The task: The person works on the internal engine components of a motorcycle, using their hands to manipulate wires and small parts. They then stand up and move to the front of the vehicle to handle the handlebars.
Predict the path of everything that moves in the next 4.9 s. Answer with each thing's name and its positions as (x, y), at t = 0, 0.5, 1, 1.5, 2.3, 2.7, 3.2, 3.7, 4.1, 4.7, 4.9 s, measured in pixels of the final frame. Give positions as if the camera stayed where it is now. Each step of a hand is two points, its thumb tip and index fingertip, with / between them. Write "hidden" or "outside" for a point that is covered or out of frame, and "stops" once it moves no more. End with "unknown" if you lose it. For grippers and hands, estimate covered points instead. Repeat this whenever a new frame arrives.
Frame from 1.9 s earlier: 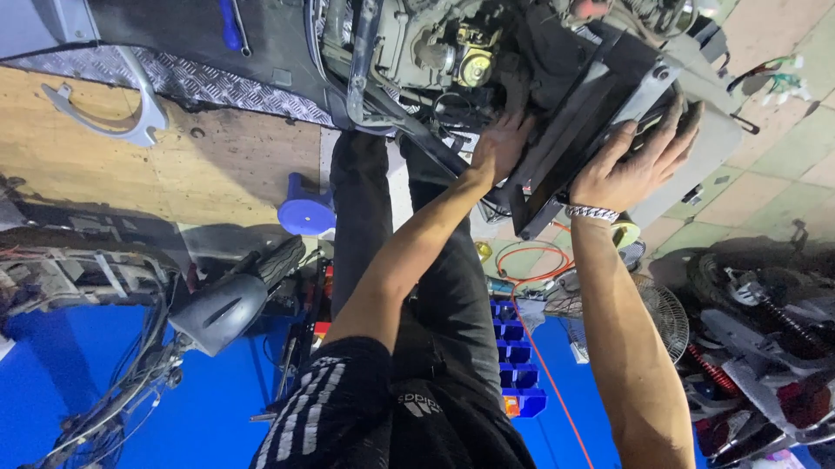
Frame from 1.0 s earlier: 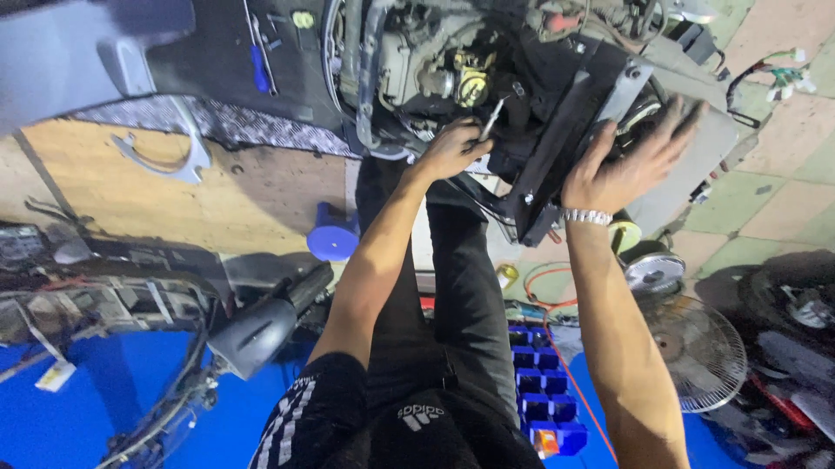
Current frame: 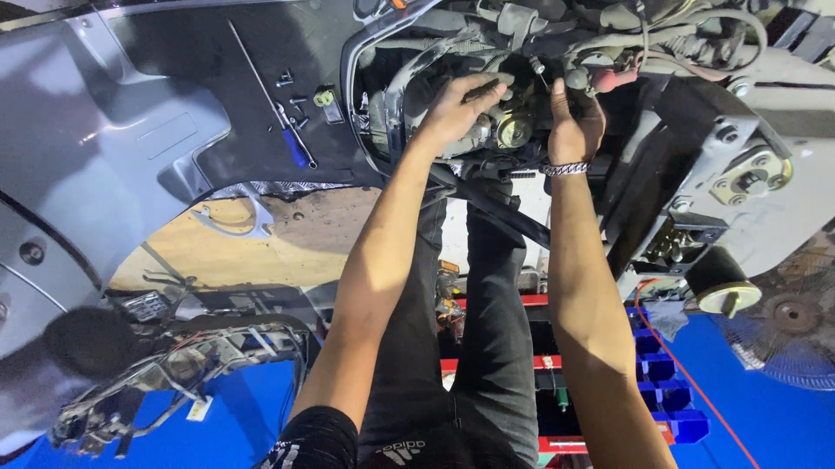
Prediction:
black throttle cable with metal end: (539, 69) (505, 78) (494, 83) (493, 85) (483, 89) (498, 85) (500, 84) (495, 85) (506, 91) (528, 80) (533, 78)
left hand: (506, 90)/(506, 77) (509, 87)/(508, 72) (479, 92)/(486, 82) (465, 114)/(485, 96) (478, 107)/(473, 96) (487, 122)/(484, 121) (476, 116)/(478, 111) (468, 124)/(476, 115) (470, 114)/(466, 120) (511, 86)/(518, 73) (523, 84)/(521, 68)
right hand: (558, 82)/(563, 78) (500, 86)/(510, 67) (498, 79)/(502, 78) (497, 74)/(506, 79) (481, 77)/(491, 79) (487, 80)/(495, 78) (489, 82)/(491, 77) (487, 87)/(493, 78) (509, 81)/(532, 108) (552, 86)/(546, 80) (557, 87)/(555, 72)

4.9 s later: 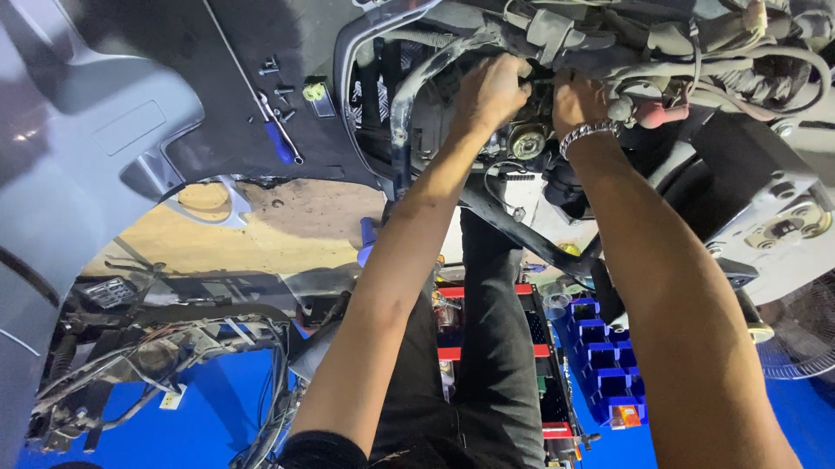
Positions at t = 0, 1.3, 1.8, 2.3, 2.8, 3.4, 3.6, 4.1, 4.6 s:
black throttle cable with metal end: (541, 81) (561, 89) (545, 91) (528, 81) stops
left hand: (531, 87)/(530, 69) (540, 91)/(546, 81) (538, 93)/(539, 86) (533, 87)/(527, 76) (538, 91)/(536, 75) (534, 79)/(531, 68) (519, 89)/(532, 78) (519, 99)/(529, 80) (540, 94)/(539, 88)
right hand: (566, 92)/(564, 75) (590, 83)/(592, 91) (562, 86)/(579, 81) (542, 97)/(547, 98) (540, 106)/(537, 112) stops

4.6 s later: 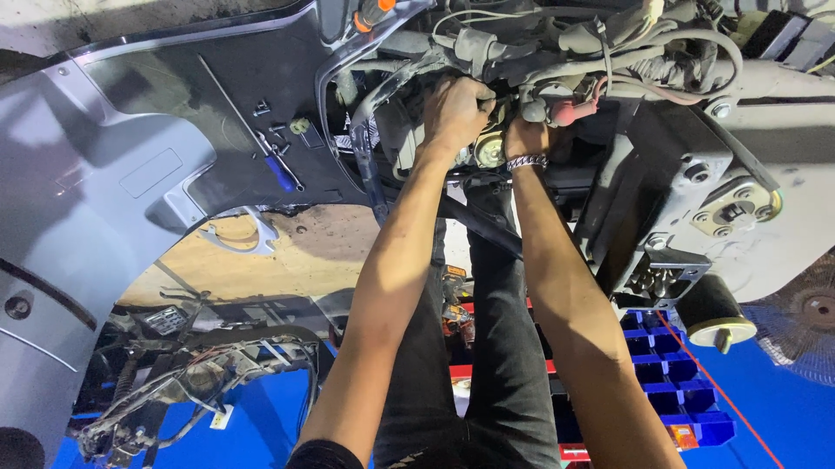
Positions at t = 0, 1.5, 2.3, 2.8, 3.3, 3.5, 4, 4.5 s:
left hand: (499, 104)/(498, 99) (485, 110)/(495, 97) (489, 103)/(493, 101) (496, 108)/(495, 90) (494, 104)/(495, 90) (498, 104)/(499, 90) (501, 94)/(497, 88) (498, 97)/(485, 76)

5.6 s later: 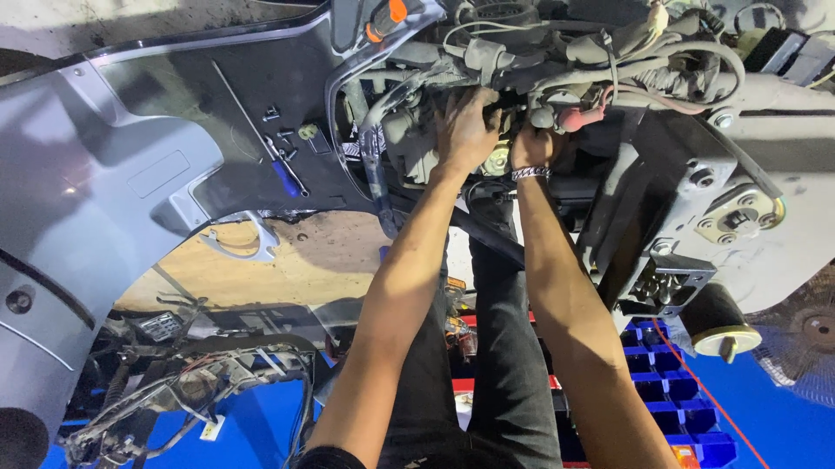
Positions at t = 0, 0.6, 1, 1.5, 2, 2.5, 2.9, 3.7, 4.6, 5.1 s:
left hand: (500, 112)/(501, 98) (501, 123)/(499, 105) (494, 131)/(503, 99) (497, 120)/(495, 94) (499, 112)/(504, 103) (498, 110)/(499, 105) (503, 112)/(496, 95) (504, 113)/(505, 101) (505, 118)/(508, 104) (496, 104)/(496, 95)

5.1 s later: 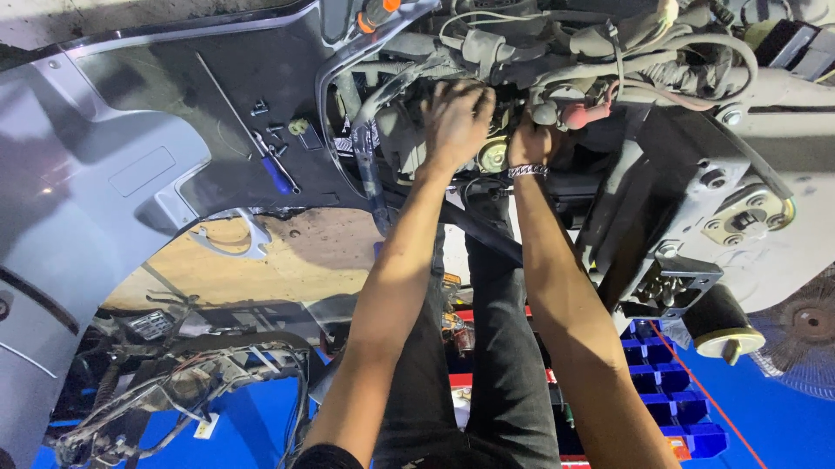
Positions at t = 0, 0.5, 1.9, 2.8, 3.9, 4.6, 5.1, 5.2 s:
left hand: (490, 100)/(490, 91) (482, 87)/(495, 103) (495, 90)/(495, 97) (497, 84)/(501, 100) (493, 85)/(501, 98) (494, 87)/(499, 107) (479, 137)/(473, 123) (430, 188)/(426, 176)
right hand: (530, 108)/(525, 127) (531, 107)/(530, 110) (532, 109)/(524, 123) (520, 87)/(531, 90) (526, 89)/(535, 79) (526, 87)/(535, 84) (500, 108)/(519, 90) (442, 160)/(464, 138)

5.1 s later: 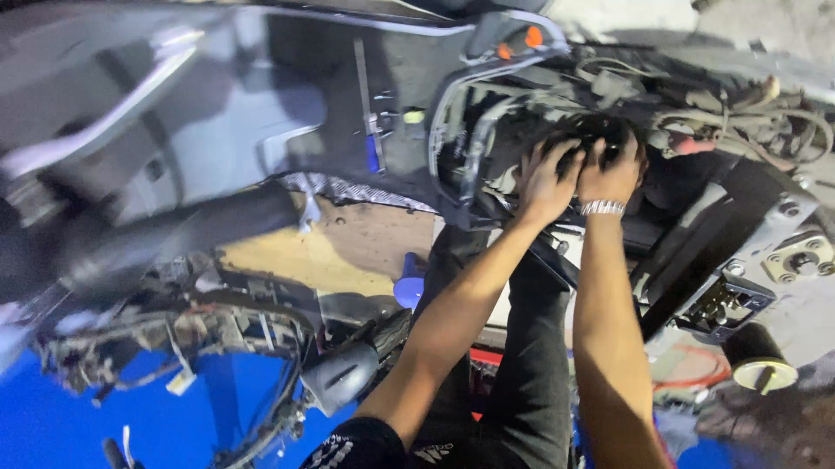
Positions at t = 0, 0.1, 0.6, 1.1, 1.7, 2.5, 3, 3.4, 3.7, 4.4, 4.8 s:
black handlebar throttle grip: (215, 224) (215, 224) (241, 186) (247, 175) (270, 162) (212, 227) (212, 227) (212, 227) (212, 227) hidden hidden
left hand: (579, 154)/(572, 145) (532, 180)/(527, 173) (314, 297)/(319, 279) (332, 290)/(337, 277) (387, 268)/(392, 256) (591, 144)/(593, 135) (587, 135)/(591, 136) (589, 136)/(595, 133) (588, 136)/(595, 133) (584, 156)/(590, 147) (587, 147)/(593, 138)
right hand: (597, 140)/(616, 132) (556, 155)/(577, 145) (216, 227)/(233, 204) (210, 191)/(244, 201) (293, 236)/(309, 140) (629, 127)/(632, 137) (609, 147)/(620, 148) (612, 136)/(617, 133) (608, 141)/(618, 137) (604, 132)/(620, 137) (610, 128)/(621, 128)

